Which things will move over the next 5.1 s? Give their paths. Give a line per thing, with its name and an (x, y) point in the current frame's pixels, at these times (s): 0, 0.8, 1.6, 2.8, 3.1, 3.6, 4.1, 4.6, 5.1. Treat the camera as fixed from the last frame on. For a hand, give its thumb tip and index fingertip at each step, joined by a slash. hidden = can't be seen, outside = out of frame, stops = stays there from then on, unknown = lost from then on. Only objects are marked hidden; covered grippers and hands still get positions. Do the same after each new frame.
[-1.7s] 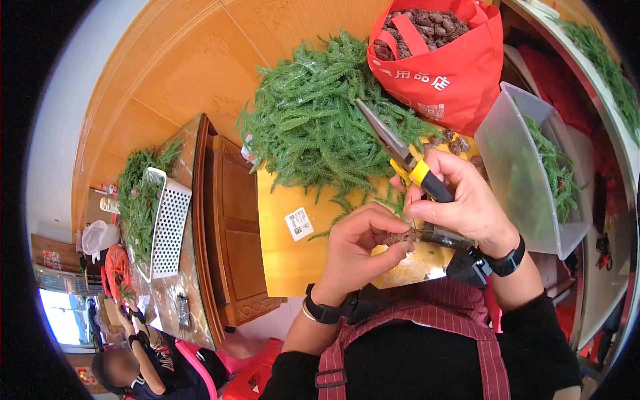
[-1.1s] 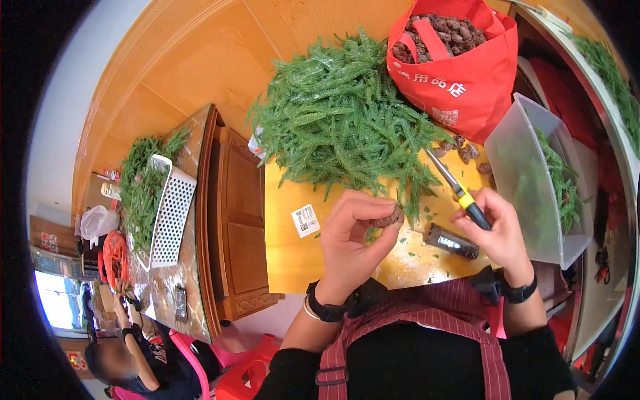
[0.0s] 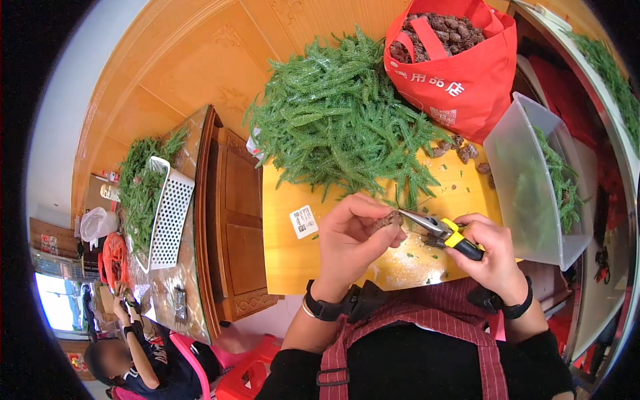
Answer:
yellow and black needle-nose pliers: (447, 233) (452, 236) (459, 199) stops
small brown pine cone with wire: (387, 224) (389, 220) (424, 236) (425, 243) (439, 231) (425, 251) (432, 257) (424, 260) (425, 258)
green artificial fir sprig: (352, 217) (352, 217) (352, 217) (352, 217) (364, 224) (369, 217) (385, 214) (396, 203) (412, 209)
left hand: (392, 227)/(384, 212) (383, 215)/(387, 207) (427, 248)/(421, 223) (427, 257)/(418, 230) (370, 224)/(360, 205) (351, 219)/(347, 201) (370, 212)/(360, 191) (382, 220)/(368, 184) (408, 233)/(405, 195)
right hand: (450, 252)/(471, 246) (460, 257)/(482, 248) (447, 239)/(439, 219) (430, 256)/(423, 228) (440, 235)/(432, 217) (425, 257)/(416, 243) (435, 268)/(426, 250) (427, 265)/(416, 252) (424, 266)/(417, 249)

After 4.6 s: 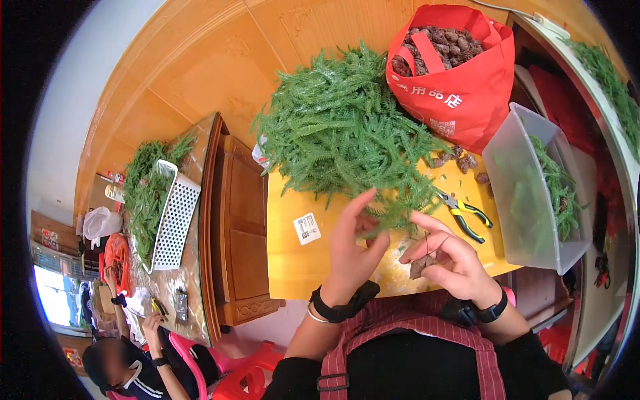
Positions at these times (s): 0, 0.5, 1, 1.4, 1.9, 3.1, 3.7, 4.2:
small brown pine cone with wire: (422, 265) (424, 263) (428, 256) (422, 247) (420, 249) (425, 231) hidden hidden
green artificial fir sprig: (396, 210) (411, 215) (413, 222) (413, 220) (410, 220) (416, 218) stops
left hand: (383, 227)/(369, 192) (407, 239)/(404, 202) (404, 232)/(413, 212) (405, 227)/(406, 216) (394, 220)/(392, 214) (408, 231)/(402, 229) (409, 233)/(407, 220) (414, 240)/(410, 223)
right hand: (425, 270)/(415, 257) (422, 271)/(416, 254) (425, 265)/(423, 248) (418, 258)/(421, 237) (416, 257)/(417, 226) (421, 237)/(435, 215) (427, 233)/(438, 209) (424, 232)/(440, 207)

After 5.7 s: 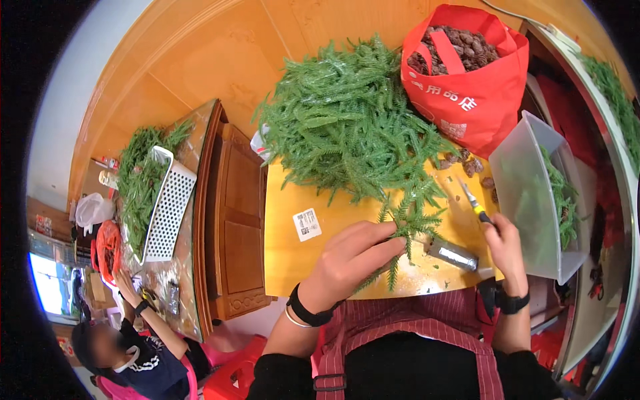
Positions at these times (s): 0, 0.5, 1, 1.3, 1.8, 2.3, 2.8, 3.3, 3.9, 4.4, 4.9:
yellow and black needle-nose pliers: (476, 206) (463, 217) (455, 225) (449, 218) (460, 204) (476, 214) (465, 245) (467, 249) (472, 244) (477, 245) (482, 247)
green artificial fir sprig: (408, 228) (430, 252) (433, 261) (429, 261) (425, 254) (407, 242) (395, 267) (394, 273) (395, 259) (399, 249) (403, 246)
left hand: (394, 255)/(397, 242) (410, 277)/(423, 262) (412, 287)/(427, 273) (410, 287)/(427, 272) (412, 269)/(415, 256) (387, 267)/(393, 254) (378, 293)/(380, 277) (379, 295)/(382, 281) (384, 280)/(387, 267) (387, 273)/(392, 257) (390, 275)/(401, 252)
right hand: (486, 227)/(488, 228) (441, 269)/(450, 221) (440, 273)/(437, 246) (436, 265)/(437, 242) (431, 246)/(438, 230) (485, 256)/(494, 222) (479, 281)/(496, 242) (482, 283)/(501, 245) (484, 273)/(508, 238) (487, 274)/(512, 246) (491, 268)/(516, 252)

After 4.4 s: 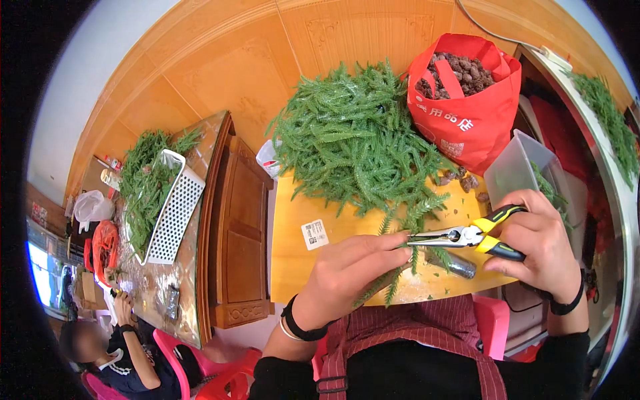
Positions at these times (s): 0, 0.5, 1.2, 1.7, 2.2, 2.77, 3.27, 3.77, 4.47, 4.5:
green artificial fir sprig: (410, 247) (414, 244) (424, 243) (420, 251) (425, 255) (422, 237) (414, 220) (414, 215) stops
left hand: (398, 270)/(404, 253) (402, 271)/(412, 248) (410, 267)/(427, 246) (407, 320)/(409, 195) (430, 269)/(443, 234) (432, 237)/(416, 220) (427, 223)/(403, 213) (416, 220)/(402, 223) (405, 215)/(393, 214) (405, 216)/(393, 214)
right hand: (486, 269)/(508, 243) (490, 265)/(511, 248) (493, 264)/(514, 246) (491, 267)/(512, 244) (487, 267)/(506, 245) (479, 263)/(501, 242) (476, 260)/(494, 245) (473, 267)/(495, 249) (480, 266)/(476, 261) (480, 267)/(476, 258)

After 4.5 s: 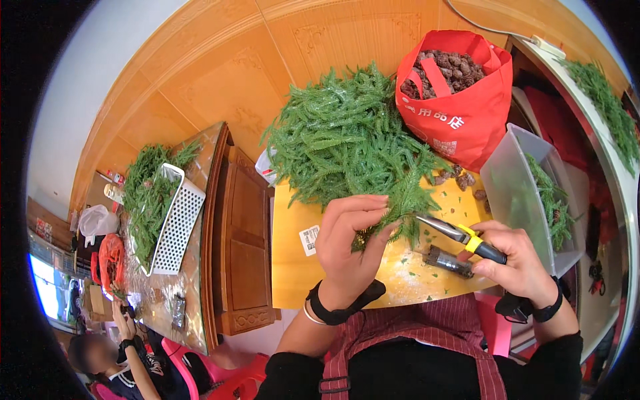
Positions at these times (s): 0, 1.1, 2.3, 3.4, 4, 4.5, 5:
yellow and black needle-nose pliers: (467, 239) (466, 233) (462, 230) (461, 228) (462, 231) (458, 229) (462, 239)
green artificial fir sprig: (400, 216) (406, 247) (402, 240) (397, 219) (404, 238) (395, 220) (401, 251)
left hand: (393, 220)/(380, 219) (401, 238)/(394, 224) (394, 230)/(389, 216) (393, 223)/(383, 214) (397, 230)/(390, 222) (391, 222)/(385, 214) (400, 244)/(394, 232)
right hand: (473, 268)/(471, 259) (469, 270)/(484, 240) (470, 264)/(481, 241) (467, 259)/(487, 240) (466, 269)/(483, 245) (465, 261)/(481, 244) (463, 276)/(478, 247)

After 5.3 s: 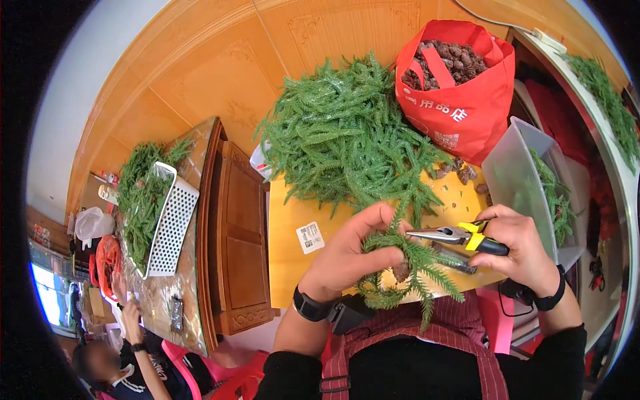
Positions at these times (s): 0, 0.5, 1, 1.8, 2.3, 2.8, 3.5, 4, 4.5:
small brown pine cone with wire: (401, 268) (401, 242) (401, 243) (391, 269) stops
green artificial fir sprig: (406, 252) (408, 237) (409, 237) (404, 256) (401, 234) (409, 252) (415, 233) (409, 254) (409, 245)
left hand: (404, 256)/(397, 228) (403, 246)/(399, 219) (402, 246)/(393, 217) (399, 236)/(409, 229) (401, 236)/(396, 222) (402, 237)/(408, 232) (405, 233)/(412, 219) (402, 235)/(407, 230) (402, 235)/(406, 225)
right hand: (469, 268)/(487, 247) (473, 265)/(490, 239) (475, 271)/(493, 244) (469, 274)/(475, 247) (467, 268)/(487, 246) (464, 273)/(469, 248) (462, 265)/(481, 251) (462, 277)/(466, 250) (461, 275)/(473, 255)

